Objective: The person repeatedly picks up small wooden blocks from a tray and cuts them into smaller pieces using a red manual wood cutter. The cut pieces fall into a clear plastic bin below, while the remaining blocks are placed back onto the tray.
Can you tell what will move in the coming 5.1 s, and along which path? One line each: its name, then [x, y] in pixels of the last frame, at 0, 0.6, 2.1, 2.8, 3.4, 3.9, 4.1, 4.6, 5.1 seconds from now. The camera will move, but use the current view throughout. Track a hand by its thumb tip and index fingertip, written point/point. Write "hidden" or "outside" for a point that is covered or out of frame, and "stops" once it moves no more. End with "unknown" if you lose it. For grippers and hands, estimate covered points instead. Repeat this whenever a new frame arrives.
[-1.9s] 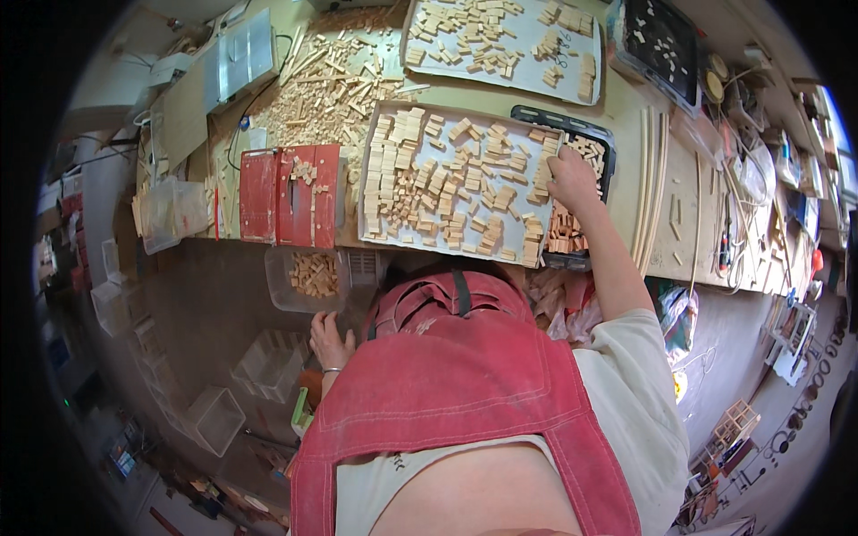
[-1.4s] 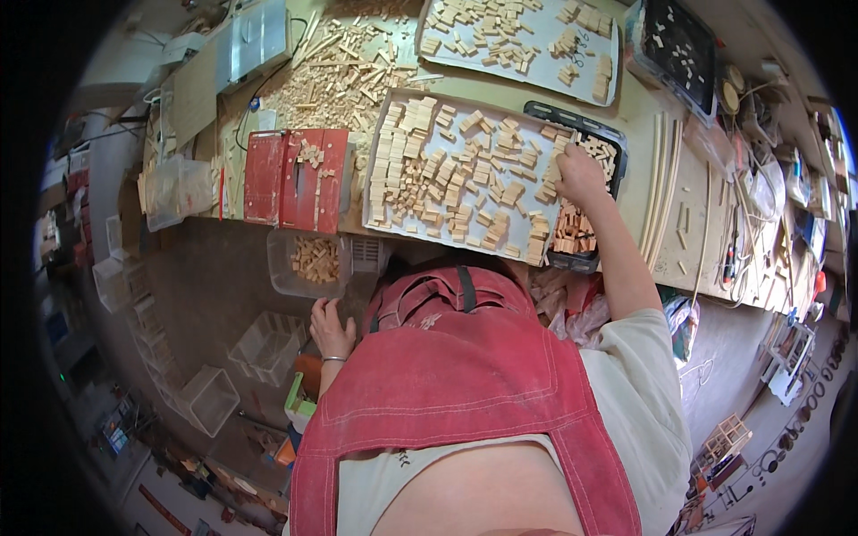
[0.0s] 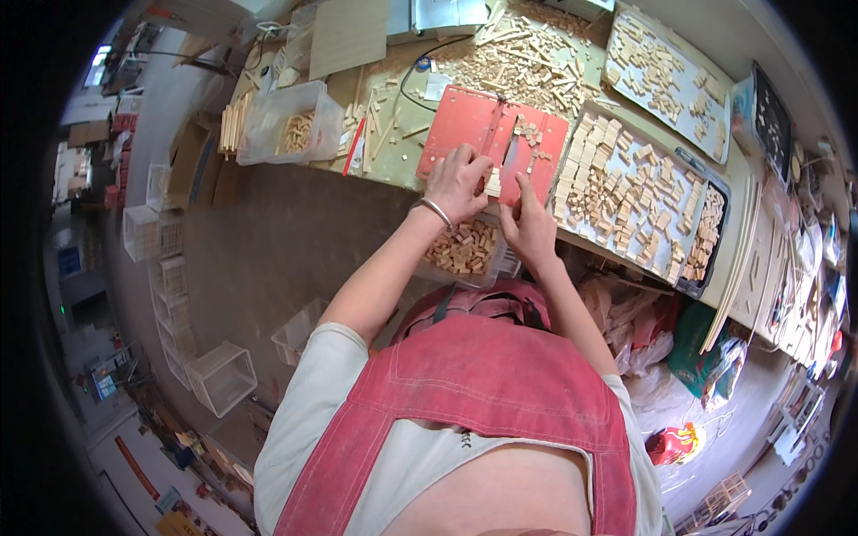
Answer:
small row of light wooden blocks: [493, 182] [491, 181] [504, 137] [469, 213] [484, 268] [614, 264] [660, 238] [650, 196] [649, 194]
left hand: [485, 192]/[488, 167] [482, 190]/[488, 163] [496, 152]/[501, 126] [467, 222]/[464, 205] [477, 272]/[479, 259] [571, 272]/[572, 246] [570, 260]/[567, 234] [569, 265]/[561, 241] [574, 266]/[565, 241]
right hand: [502, 211]/[518, 173] [457, 214]/[507, 175] [524, 272]/[546, 251] [479, 224]/[473, 224] [486, 275]/[494, 267] [612, 269]/[622, 263] [654, 242]/[664, 237] [649, 204]/[654, 199] [671, 199]/[673, 191]

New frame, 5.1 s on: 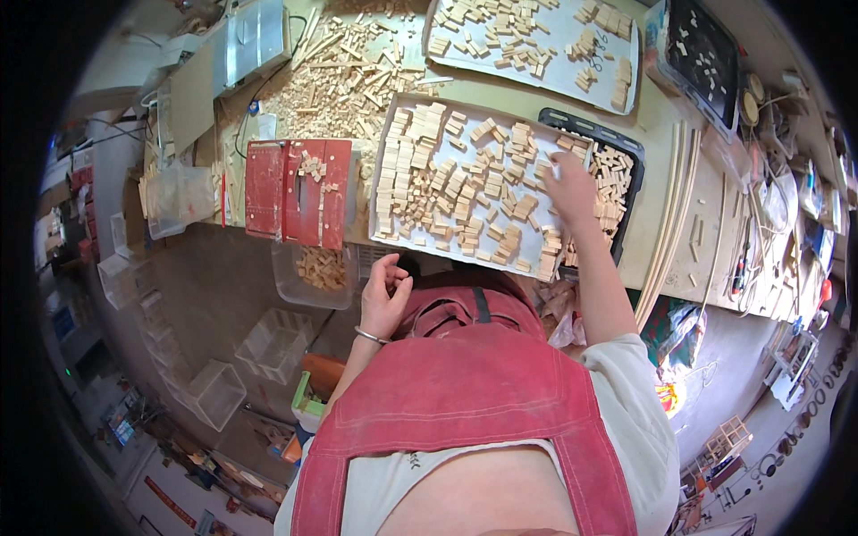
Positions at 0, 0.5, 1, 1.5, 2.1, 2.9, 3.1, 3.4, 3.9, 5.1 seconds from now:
small row of light wooden blocks: [544, 169] [545, 170] [459, 232] [307, 211] [313, 212] [311, 173] [311, 172] [317, 258] [444, 240] [507, 238]
left hand: [408, 279]/[396, 255] [408, 283]/[398, 261] [371, 269]/[361, 252] [303, 227]/[297, 209] [307, 218]/[300, 206] [306, 178]/[301, 165] [307, 179]/[301, 166] [314, 261]/[308, 252] [442, 243]/[442, 231] [490, 254]/[497, 231]
right hand: [546, 173]/[550, 161] [546, 178]/[552, 164] [445, 234]/[451, 217] [315, 223]/[321, 207] [317, 254]/[329, 205] [364, 280]/[384, 248] [368, 285]/[381, 259] [350, 296]/[352, 272] [483, 299]/[491, 282] [577, 185]/[581, 171]

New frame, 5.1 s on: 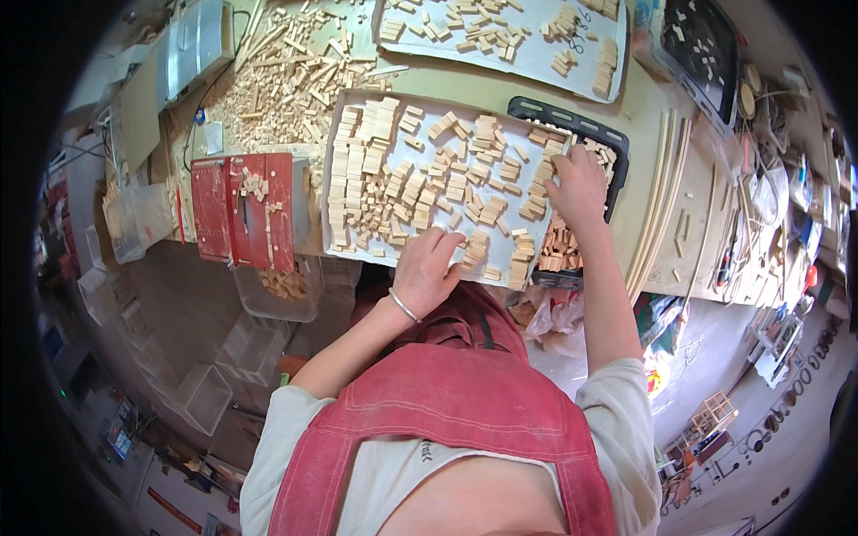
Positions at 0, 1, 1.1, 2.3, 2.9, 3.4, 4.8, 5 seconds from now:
small row of light wooden blocks: [552, 151] [505, 208] [483, 219] [264, 229] [258, 232] [257, 187] [289, 302] [292, 308]
left hand: [455, 264]/[461, 240] [413, 275]/[410, 252] [402, 278]/[398, 256] [258, 242]/[250, 219] [258, 242]/[250, 221] [257, 201]/[251, 177] [290, 311]/[279, 295] [292, 316]/[283, 301]
right hand: [552, 181]/[557, 165] [492, 220]/[504, 195] [473, 229]/[485, 204] [269, 263]/[283, 214] [287, 276]/[305, 236] [317, 301]/[342, 268] [297, 298]/[303, 294] [298, 299]/[304, 299]

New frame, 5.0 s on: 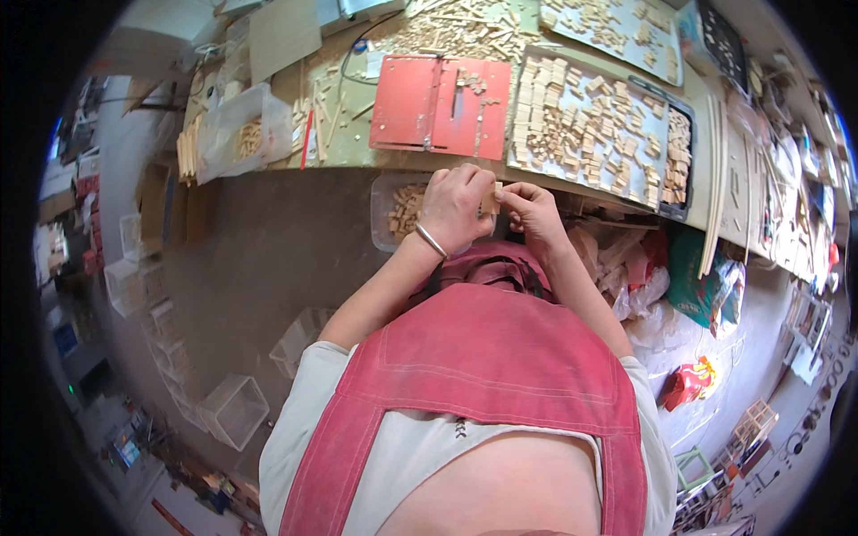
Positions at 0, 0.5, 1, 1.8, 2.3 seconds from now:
small row of light wooden blocks: [492, 198] [426, 218] [572, 194] [642, 132] [639, 133]
left hand: [485, 212]/[489, 185] [418, 242]/[406, 201] [418, 260]/[411, 229] [463, 265]/[449, 244] [473, 271]/[457, 250]
right hand: [495, 193]/[498, 196] [429, 217]/[434, 220] [574, 196]/[574, 199] [641, 130]/[644, 135] [652, 120]/[652, 113]

